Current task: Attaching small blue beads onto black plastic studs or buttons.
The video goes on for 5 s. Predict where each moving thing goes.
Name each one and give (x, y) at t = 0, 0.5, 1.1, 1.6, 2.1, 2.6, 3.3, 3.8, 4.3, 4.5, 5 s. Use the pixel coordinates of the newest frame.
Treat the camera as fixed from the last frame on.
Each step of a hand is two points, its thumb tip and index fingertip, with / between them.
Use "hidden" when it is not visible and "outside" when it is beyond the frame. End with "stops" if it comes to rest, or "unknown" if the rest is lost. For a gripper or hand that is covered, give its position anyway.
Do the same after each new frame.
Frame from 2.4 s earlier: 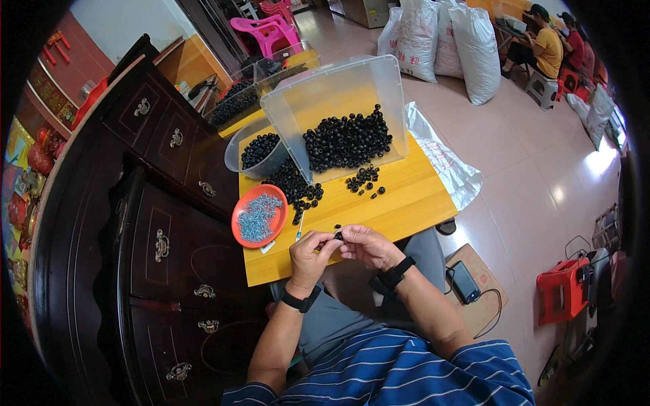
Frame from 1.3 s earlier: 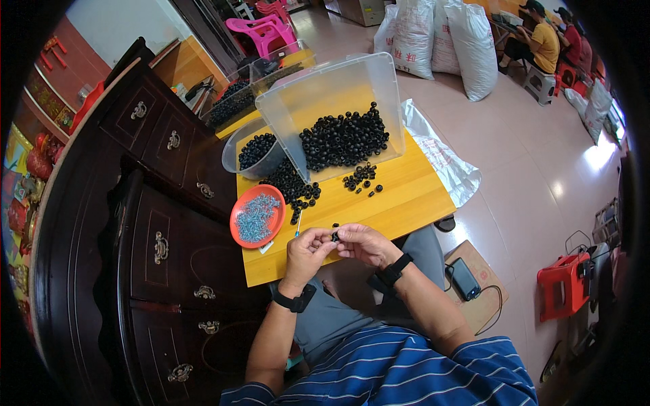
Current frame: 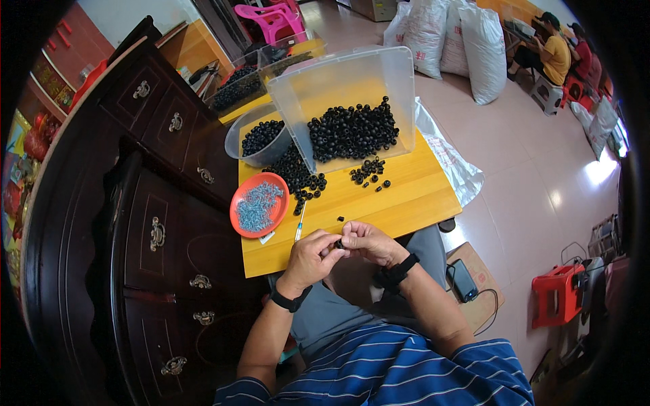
right hand: (345, 236)/(347, 240) (343, 233)/(344, 235) (344, 231)/(336, 230) (342, 231)/(335, 231) (342, 235)/(339, 234) (341, 242)/(343, 239) (344, 242)/(347, 242) (343, 241)/(346, 241) (344, 242)/(346, 241) (345, 243)/(347, 242) (344, 241)/(339, 236)

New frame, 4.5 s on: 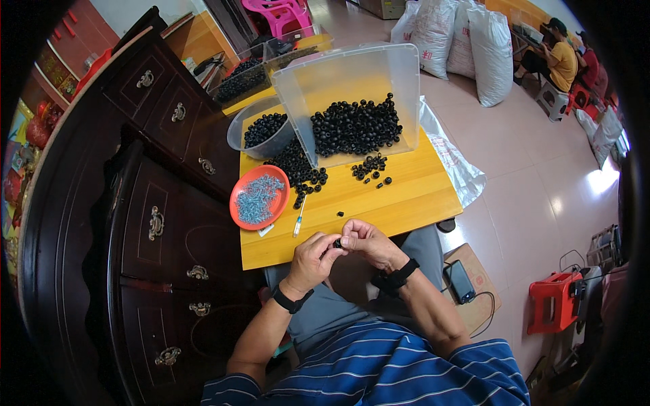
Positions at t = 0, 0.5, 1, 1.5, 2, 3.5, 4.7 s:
black round plastic stud: (337, 243) (334, 236) (330, 234) (332, 234) hidden (329, 241) (327, 253)
left hand: (342, 249)/(340, 238) (335, 242)/(338, 233) (330, 240)/(327, 229) (328, 238)/(328, 229) (322, 243)/(330, 229) (330, 248)/(326, 244) (329, 263)/(332, 244)
right hand: (344, 238)/(346, 238) (343, 236)/(338, 231) (339, 229)/(332, 228) (340, 228)/(335, 226) (336, 232)/(328, 230) (335, 240)/(327, 234) (333, 248)/(328, 238)

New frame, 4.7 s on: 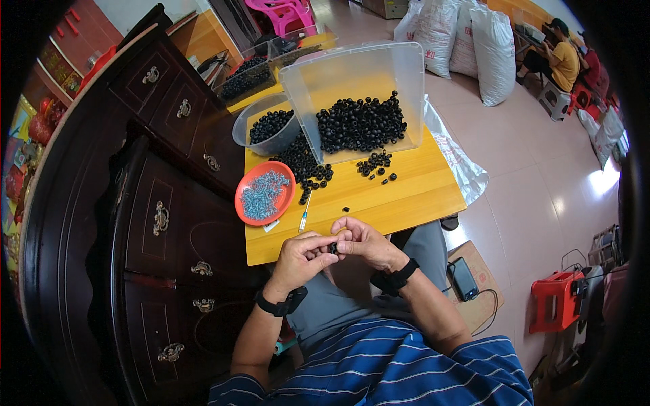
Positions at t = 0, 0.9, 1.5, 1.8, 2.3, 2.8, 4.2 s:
black round plastic stud: (333, 248) (328, 251) (330, 250) (332, 250) (331, 244) (330, 245) (300, 248)
left hand: (335, 258)/(338, 239) (332, 255)/(333, 244) (333, 254)/(335, 240) (334, 254)/(335, 241) (336, 253)/(332, 239) (335, 251)/(332, 237) (290, 254)/(305, 244)
right hand: (338, 243)/(334, 233) (332, 250)/(332, 256) (333, 246)/(327, 253) (338, 244)/(329, 253) (338, 232)/(328, 244) (337, 233)/(327, 248) (363, 212)/(346, 224)

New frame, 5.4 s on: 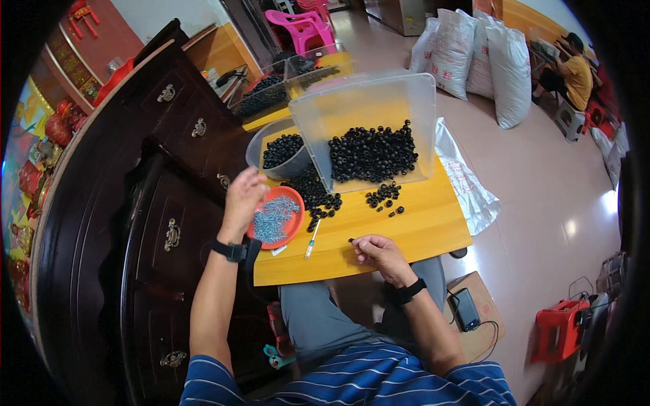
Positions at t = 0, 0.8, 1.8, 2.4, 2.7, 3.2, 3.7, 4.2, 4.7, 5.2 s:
black round plastic stud: (400, 210) (400, 210) (400, 210) (400, 210) (400, 210) (400, 210) (400, 210) (383, 229) (364, 248) (358, 255)
left hand: (263, 184)/(258, 168) (375, 216)/(376, 209) (356, 188)/(360, 179) (360, 182)/(360, 180) (359, 184)/(356, 184) (332, 253)/(332, 252) (330, 291)/(330, 288) (329, 289)/(329, 286) (335, 266)/(337, 262) (350, 252)/(352, 248)
right hand: (362, 241)/(355, 244) (402, 224)/(393, 223) (399, 228)/(390, 227) unknown

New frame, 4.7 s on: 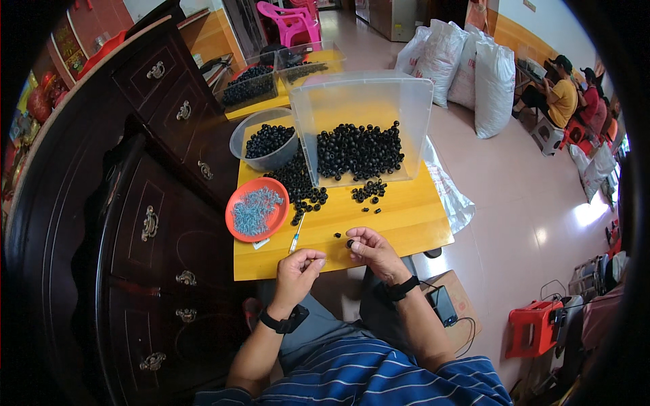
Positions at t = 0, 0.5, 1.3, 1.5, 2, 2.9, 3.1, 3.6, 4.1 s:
black round plastic stud: (350, 244) (344, 250) (351, 249) (351, 248) (363, 241) (345, 249) (347, 246) (339, 245) (335, 246)
small black cylindrical insert: (337, 234) (337, 234) (337, 234) (337, 234) (337, 234) (325, 248) (323, 250) (324, 248) (331, 249)
left hand: (321, 261)/(323, 257) (336, 247)/(338, 244) (349, 255)/(354, 239) (350, 253)/(356, 239) (330, 243)/(330, 229) (326, 252)/(327, 244) (324, 252)/(324, 246) (322, 252)/(322, 244) (331, 253)/(329, 246)
right hand: (354, 244)/(351, 237) (348, 251)/(344, 243) (356, 247)/(349, 241) (356, 246)/(347, 245) (369, 237)/(360, 238) (352, 246)/(342, 243) (352, 242)/(339, 240) (346, 244)/(338, 239) (343, 244)/(336, 241)

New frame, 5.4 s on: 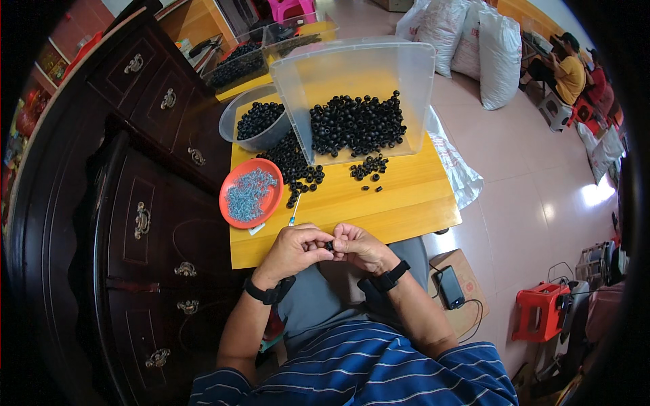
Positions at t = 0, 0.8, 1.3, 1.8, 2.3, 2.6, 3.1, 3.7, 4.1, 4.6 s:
black round plastic stud: (330, 246) (326, 250) (325, 255) (304, 247) hidden hidden hidden hidden hidden hidden
left hand: (330, 254)/(331, 241) (328, 258)/(326, 246) (327, 261)/(324, 252) (304, 252)/(306, 245) (244, 168)/(243, 157) (263, 195)/(264, 189) (267, 201)/(270, 197) (267, 200)/(268, 200) (268, 196)/(269, 197) (308, 228)/(308, 225)
right hand: (336, 240)/(338, 239) (333, 245)/(334, 242) (331, 251)/(333, 248) (333, 242)/(332, 241) (356, 216)/(355, 217) (356, 215)/(354, 216) unknown

